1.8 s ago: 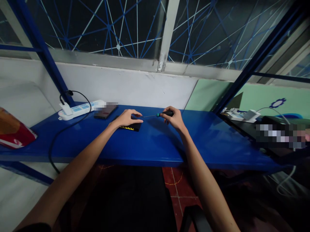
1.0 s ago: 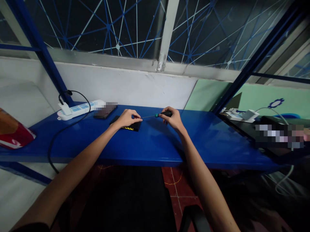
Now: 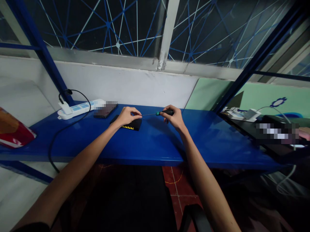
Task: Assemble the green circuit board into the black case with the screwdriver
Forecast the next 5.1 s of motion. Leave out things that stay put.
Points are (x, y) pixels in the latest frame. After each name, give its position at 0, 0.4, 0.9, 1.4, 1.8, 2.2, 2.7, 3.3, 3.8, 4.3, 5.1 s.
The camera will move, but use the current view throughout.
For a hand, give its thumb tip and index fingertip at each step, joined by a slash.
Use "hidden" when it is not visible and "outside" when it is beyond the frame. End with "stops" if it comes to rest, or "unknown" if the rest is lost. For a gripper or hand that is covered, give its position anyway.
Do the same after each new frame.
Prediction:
left hand: (142, 117)/(141, 117) (142, 115)/(142, 116) (140, 123)/(144, 112) (138, 126)/(144, 111) (138, 124)/(143, 109) (138, 124)/(144, 110) (139, 125)/(144, 110) stops

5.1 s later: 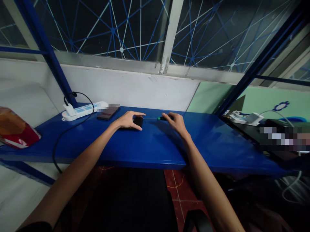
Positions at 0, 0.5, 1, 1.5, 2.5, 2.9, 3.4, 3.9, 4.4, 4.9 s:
left hand: (141, 129)/(146, 115) (142, 133)/(147, 119) (143, 133)/(147, 116) (144, 133)/(147, 117) (144, 133)/(147, 117) (144, 133)/(147, 118) (145, 131)/(147, 117) (146, 130)/(146, 117) (144, 121)/(144, 119) (143, 119)/(143, 120)
right hand: (163, 114)/(168, 121) (161, 120)/(168, 126) (162, 119)/(168, 125) (161, 119)/(167, 125) (160, 122)/(164, 123) (160, 120)/(164, 123) (161, 117)/(168, 126) stops

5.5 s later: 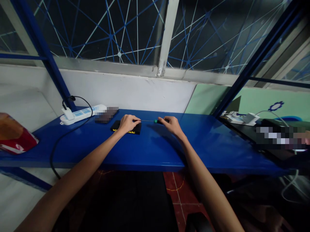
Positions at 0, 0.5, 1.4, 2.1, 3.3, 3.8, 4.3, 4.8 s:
left hand: (140, 121)/(141, 121) (140, 121)/(141, 121) (137, 127)/(142, 113) (138, 126)/(142, 112) (137, 126)/(140, 113) (137, 127)/(140, 113) (137, 127)/(140, 113) (138, 129)/(141, 116)

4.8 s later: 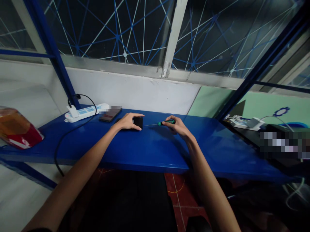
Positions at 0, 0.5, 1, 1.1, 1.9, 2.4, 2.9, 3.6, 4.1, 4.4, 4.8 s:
green and black screwdriver: (159, 123) (159, 130) (159, 129) (159, 129) (159, 127) (159, 129) (158, 128) (158, 128) (159, 128) (160, 125) (159, 125)
right hand: (162, 121)/(167, 122) (161, 129)/(165, 129) (161, 129)/(166, 129) (161, 127)/(168, 131) (161, 122)/(167, 129) (161, 125)/(167, 131) (160, 126)/(166, 131) (160, 129)/(164, 129) (161, 124)/(170, 132) (163, 121)/(171, 130) (161, 122)/(168, 131)

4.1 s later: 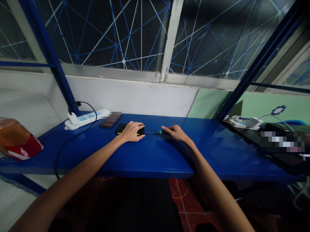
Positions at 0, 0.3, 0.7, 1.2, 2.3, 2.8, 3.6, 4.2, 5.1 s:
right hand: (162, 127)/(172, 135) (164, 125)/(172, 133) (163, 126)/(169, 134) (162, 126)/(168, 134) (162, 126)/(167, 134) (162, 126)/(167, 134) (162, 126)/(167, 134) (161, 130)/(165, 130) (162, 133)/(165, 134)

